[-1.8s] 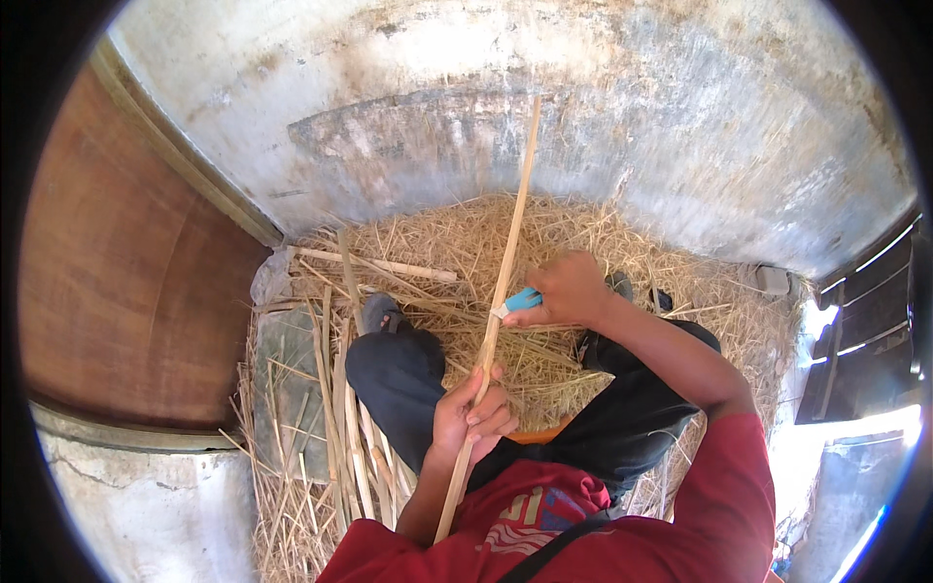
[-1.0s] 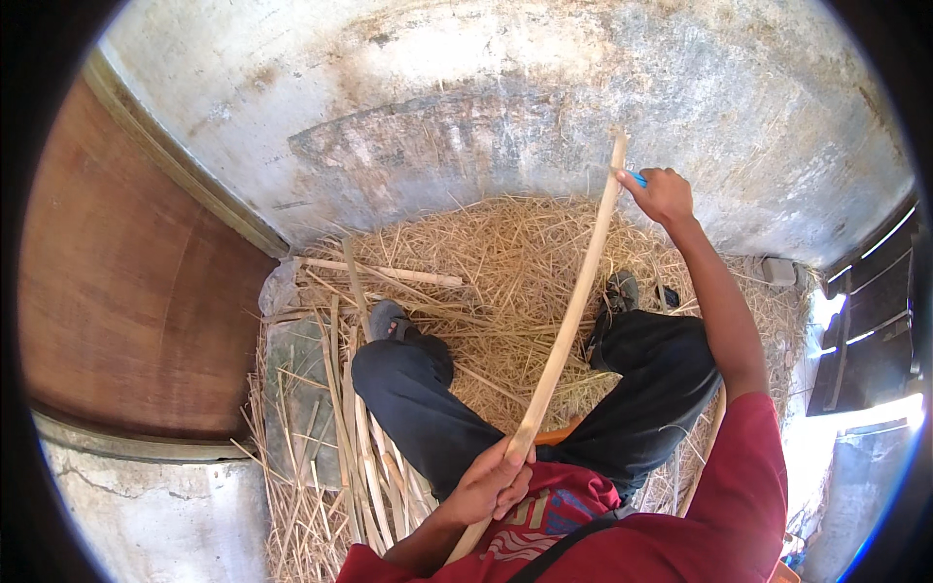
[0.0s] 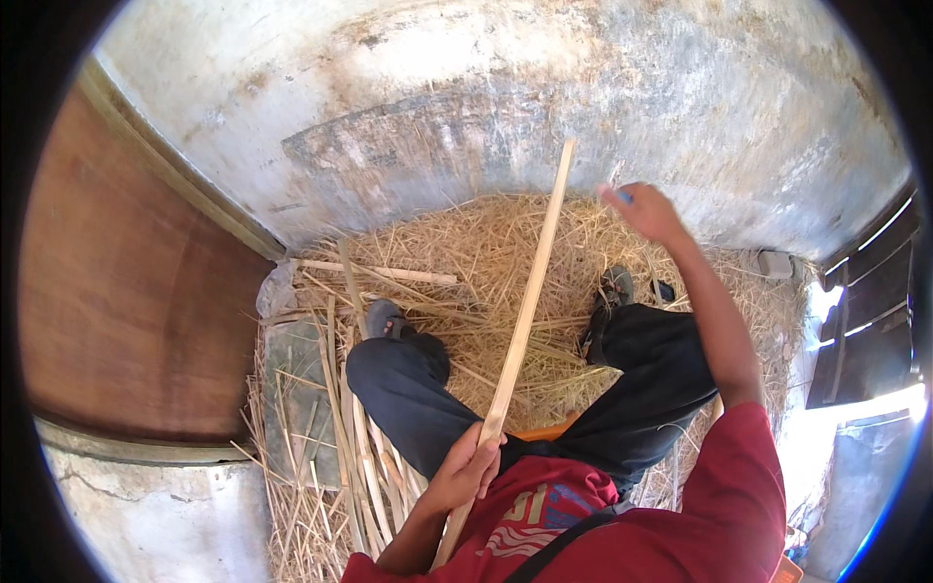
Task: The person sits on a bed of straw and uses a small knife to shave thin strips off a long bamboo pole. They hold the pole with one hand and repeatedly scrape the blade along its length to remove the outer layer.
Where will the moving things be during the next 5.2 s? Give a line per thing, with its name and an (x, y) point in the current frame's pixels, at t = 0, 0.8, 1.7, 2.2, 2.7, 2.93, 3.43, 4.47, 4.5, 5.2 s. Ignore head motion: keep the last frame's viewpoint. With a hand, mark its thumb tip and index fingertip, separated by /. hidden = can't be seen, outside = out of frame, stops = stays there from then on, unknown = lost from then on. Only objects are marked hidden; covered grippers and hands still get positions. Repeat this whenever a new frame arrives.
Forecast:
long pale bamboo strip: (516, 350) (492, 308) (520, 336) (563, 358) (505, 330) (513, 317) (512, 323) (516, 339) (518, 340) (515, 364)
blue utility knife: (624, 197) (524, 313) (572, 234) (662, 164) (581, 253) (538, 328) (551, 269) (574, 204) (580, 194) hidden
left hand: (494, 440)/(503, 443) (481, 368)/(499, 375) (498, 414)/(515, 421) (503, 488)/(518, 491) (487, 387)/(510, 392) (492, 367)/(517, 370) (492, 376)/(519, 381) (485, 424)/(510, 431) (486, 430)/(512, 437) (474, 498)/(488, 500)
right hand: (599, 191)/(633, 218) (508, 342)/(555, 305) (541, 255)/(579, 253) (641, 154)/(667, 171) (559, 269)/(591, 260) (525, 359)/(565, 325) (534, 284)/(578, 265) (552, 213)/(589, 212) (557, 201)/(595, 204) (664, 155)/(684, 186)

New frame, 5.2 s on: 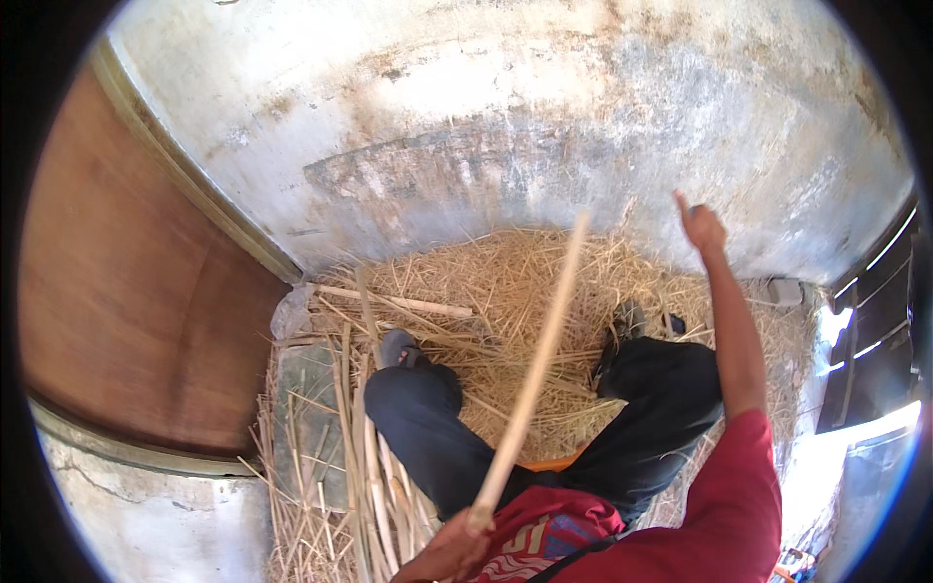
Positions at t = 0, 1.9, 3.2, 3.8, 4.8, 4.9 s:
long pale bamboo strip: (528, 396) (526, 396) (540, 362) (545, 356) (522, 321) (525, 321)
blue utility knife: hidden (525, 470) (491, 448) (498, 437) (515, 423) (515, 423)
left hand: (484, 523)/(497, 525) (509, 436)/(525, 440) (521, 417)/(535, 436) (511, 432)/(525, 450) (503, 391)/(518, 398) (505, 392)/(520, 398)

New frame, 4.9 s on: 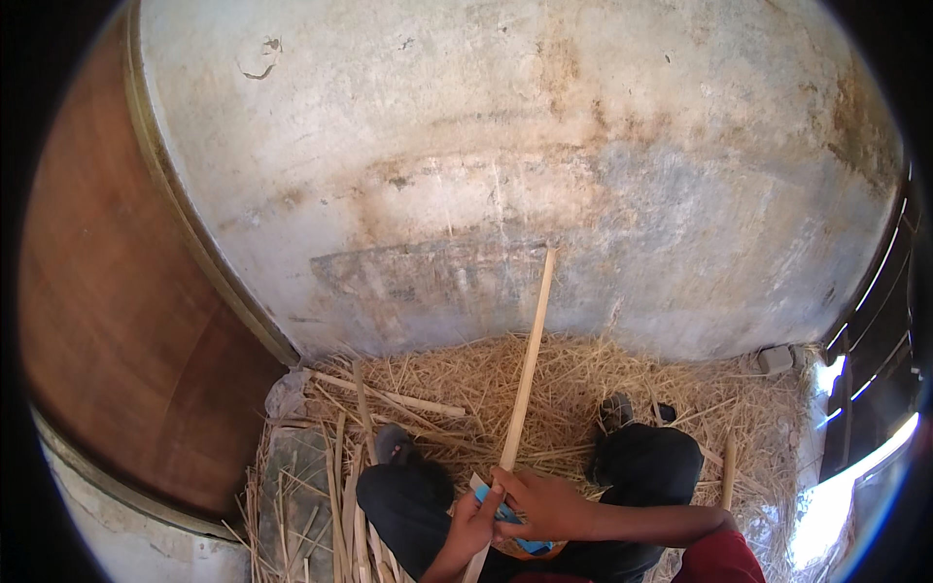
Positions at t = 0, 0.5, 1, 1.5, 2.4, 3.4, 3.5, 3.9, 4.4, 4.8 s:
long pale bamboo strip: (516, 423) (509, 421) (525, 417) (537, 423) (537, 437) (530, 440) (519, 423) (534, 413) (525, 418) (532, 427)
blue utility knife: (506, 514) (544, 441) (543, 439) (572, 374) (579, 359) (625, 340) (588, 370) (550, 419) (550, 398) (558, 407)
left hand: (497, 487)/(511, 491) (494, 482)/(509, 478) (499, 490)/(521, 488) (497, 514)/(520, 511) (500, 531)/(520, 531) (496, 534)/(512, 536) (498, 511)/(512, 512) (508, 482)/(529, 486) (515, 494)/(521, 501) (510, 517)/(519, 525)
right hand: (500, 523)/(499, 469) (540, 467)/(550, 440) (526, 462)/(567, 437) (554, 388)/(590, 384) (559, 373)/(593, 360) (606, 335)/(631, 356) (567, 377)/(600, 380) (535, 440)/(574, 417) (537, 419)/(571, 393) (540, 423)/(576, 399)

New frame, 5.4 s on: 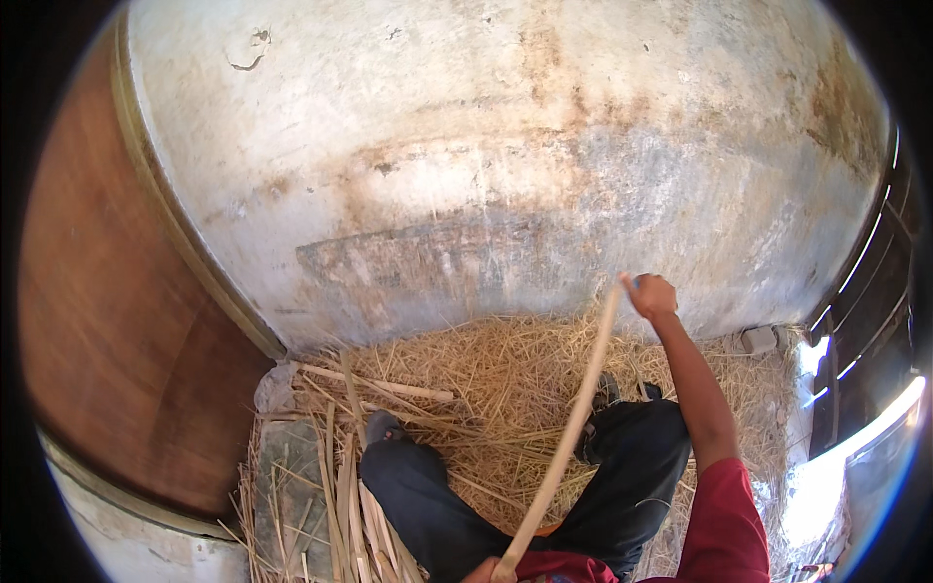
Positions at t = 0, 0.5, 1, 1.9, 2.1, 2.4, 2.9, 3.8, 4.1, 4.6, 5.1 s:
long pale bamboo strip: (570, 434) (494, 420) (502, 412) (538, 420) (553, 432) (515, 446) (490, 408) (544, 417) (503, 412) stops
blue utility knife: (637, 281) (539, 402) (529, 377) (588, 292) (614, 283) (586, 326) (508, 426) (591, 302) (515, 446) (531, 355) (540, 349)
left hand: (508, 570)/(516, 572) (481, 470)/(499, 473) (485, 470)/(506, 473) (494, 528)/(513, 527) (502, 557)/(514, 557) (483, 549)/(496, 551) (476, 465)/(494, 472) (508, 530)/(522, 532) (482, 494)/(501, 498) (477, 489)/(501, 495) (484, 500)/(503, 507)
right hand: (620, 278)/(644, 294) (523, 417)/(565, 401) (511, 398)/(551, 383) (571, 299)/(600, 296) (598, 284)/(625, 288) (610, 297)/(635, 321) (498, 449)/(536, 422) (572, 305)/(602, 312) (504, 471)/(540, 442) (510, 369)/(550, 358) (519, 371)/(557, 358)

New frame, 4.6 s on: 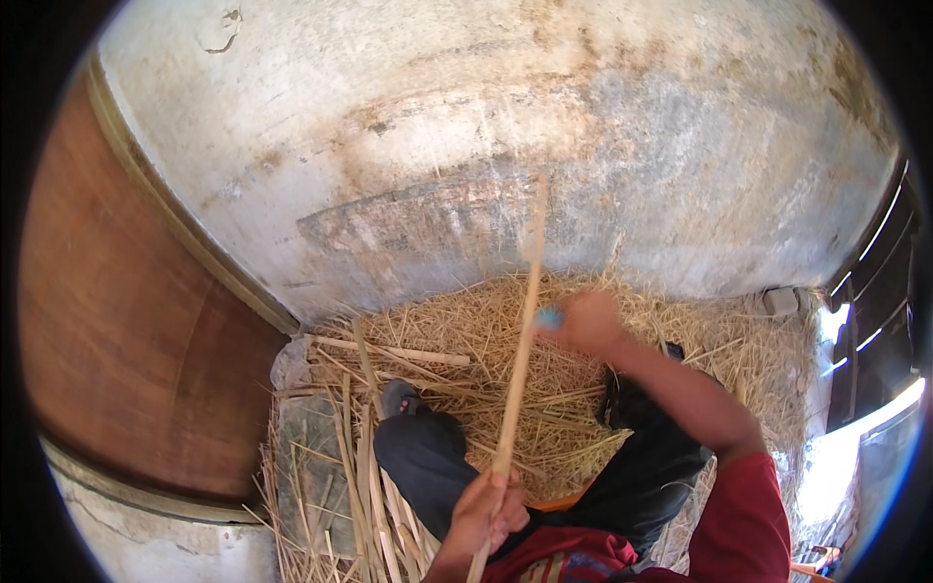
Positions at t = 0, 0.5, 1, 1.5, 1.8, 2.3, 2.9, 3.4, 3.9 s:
long pale bamboo strip: (518, 385) (525, 382) (577, 409) (513, 414) (511, 383) (512, 390) (552, 400) (594, 424) (516, 390)
blue utility knife: (550, 319) (559, 312) (638, 238) (585, 303) (530, 410) (534, 400) (603, 258) (605, 274) (607, 291)
left hand: (493, 471)/(518, 476) (501, 483)/(521, 489) (528, 541)/(538, 539) (501, 495)/(514, 499) (498, 462)/(516, 464) (507, 476)/(510, 478) (524, 515)/(526, 510) (526, 565)/(527, 551) (495, 490)/(513, 491)
right hand: (527, 335)/(570, 322) (537, 337)/(578, 322) (620, 239)/(650, 251) (562, 309)/(591, 315) (519, 430)/(557, 402) (518, 431)/(560, 395) (586, 266)/(615, 265) (655, 226)/(674, 247) (595, 301)/(621, 303)

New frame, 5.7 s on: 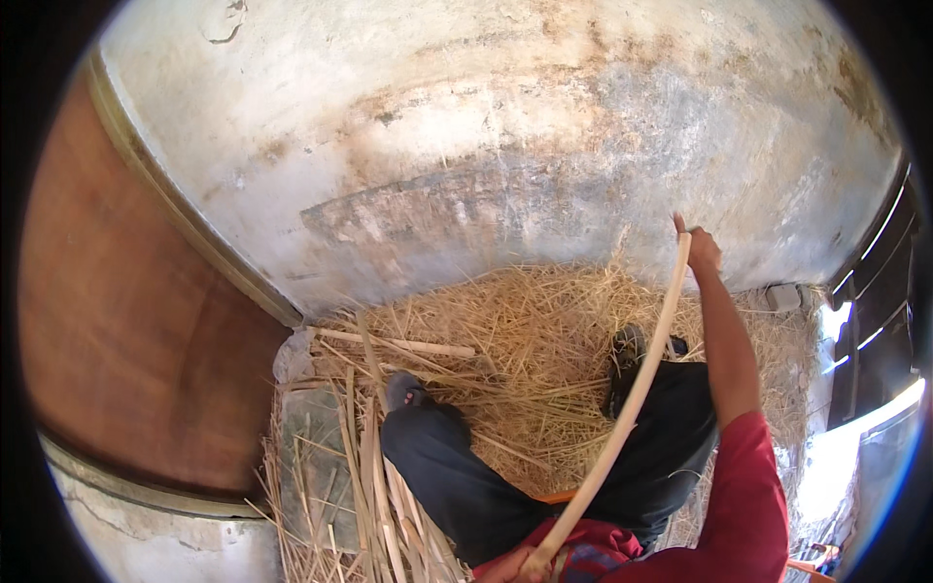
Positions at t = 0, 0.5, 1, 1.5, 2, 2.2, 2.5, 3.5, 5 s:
long pale bamboo strip: (627, 420) (516, 370) (520, 374) (554, 384) (568, 381) (539, 372) (557, 381) (588, 395) (537, 379)
blue utility knife: hidden (540, 391) (540, 398) (598, 265) (620, 238) (565, 349) (602, 268) (651, 230) (576, 291)
left hand: (536, 553)/(546, 550) (501, 433)/(522, 437) (506, 442)/(528, 447) (534, 477)/(543, 478) (534, 487)/(552, 491) (520, 471)/(538, 474) (537, 483)/(545, 485) (534, 544)/(537, 546) (528, 478)/(533, 473)
right hand: (667, 219)/(683, 246) (530, 413)/(572, 384) (531, 416)/(570, 381) (572, 270)/(608, 282) (597, 241)/(626, 251) (549, 362)/(588, 350) (581, 276)/(614, 278) (634, 231)/(659, 238) (556, 307)/(590, 298)

